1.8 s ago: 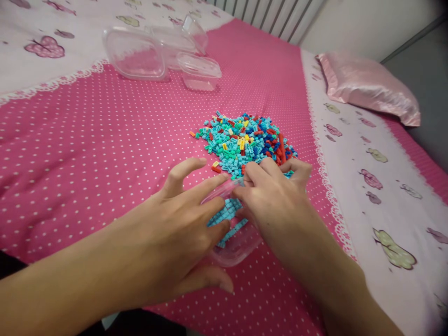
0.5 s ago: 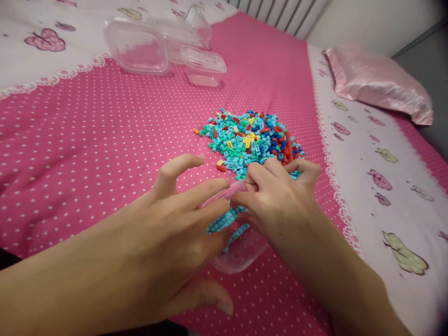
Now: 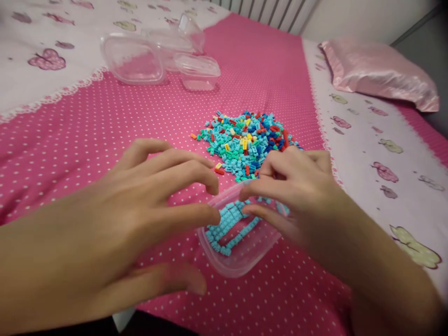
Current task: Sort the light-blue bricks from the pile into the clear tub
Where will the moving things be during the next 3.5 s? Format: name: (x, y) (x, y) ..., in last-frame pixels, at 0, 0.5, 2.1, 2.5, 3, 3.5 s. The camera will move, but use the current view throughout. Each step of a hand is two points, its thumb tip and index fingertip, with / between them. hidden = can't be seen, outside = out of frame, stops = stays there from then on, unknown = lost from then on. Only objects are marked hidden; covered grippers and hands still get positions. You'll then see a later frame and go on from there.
right hand: (244, 199)/(245, 201) (245, 180)/(240, 183) (249, 196)/(236, 201) (247, 205)/(242, 202) (258, 195)/(245, 202) (237, 193)/(232, 198)

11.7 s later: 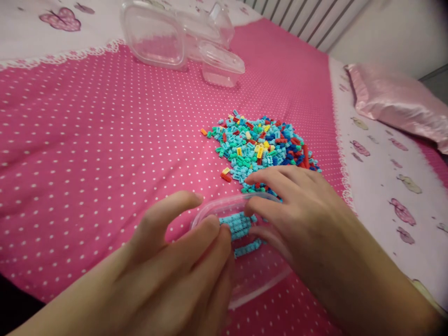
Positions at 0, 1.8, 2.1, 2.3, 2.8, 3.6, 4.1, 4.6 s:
clear plastic tub with light-blue bricks: (244, 248) (238, 243) (239, 240) (238, 236) (235, 227) (221, 213) (239, 187) (239, 203)
right hand: (253, 218)/(251, 215) (263, 204)/(251, 219) (263, 205)/(251, 216) (312, 205)/(288, 208) (358, 173)/(338, 170) (290, 221)/(299, 208) (286, 229)/(294, 215) (293, 244)/(305, 226)

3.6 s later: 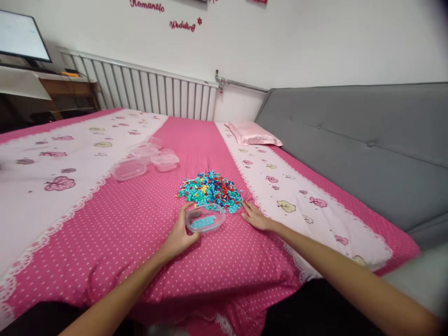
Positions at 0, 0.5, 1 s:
clear plastic tub with light-blue bricks: (205, 219) (208, 210) (209, 213)
left hand: (202, 221)/(203, 210) (203, 209)/(205, 204) (205, 218)/(207, 209)
right hand: (240, 214)/(240, 206) (242, 219)/(242, 210) (246, 222)/(246, 212)

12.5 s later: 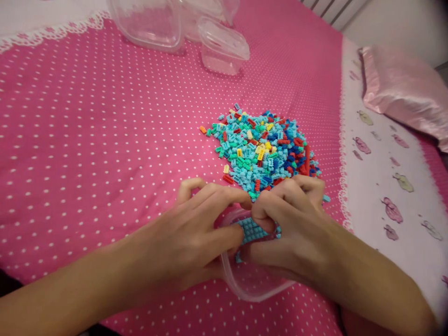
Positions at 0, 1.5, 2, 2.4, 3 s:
left hand: (236, 246)/(233, 247) (232, 238)/(233, 249) (231, 238)/(233, 249) (237, 245)/(232, 248) (235, 237)/(231, 244)
right hand: (248, 236)/(262, 252) (237, 239)/(246, 252) (238, 234)/(248, 253) (242, 231)/(250, 248) (242, 243)/(263, 263)

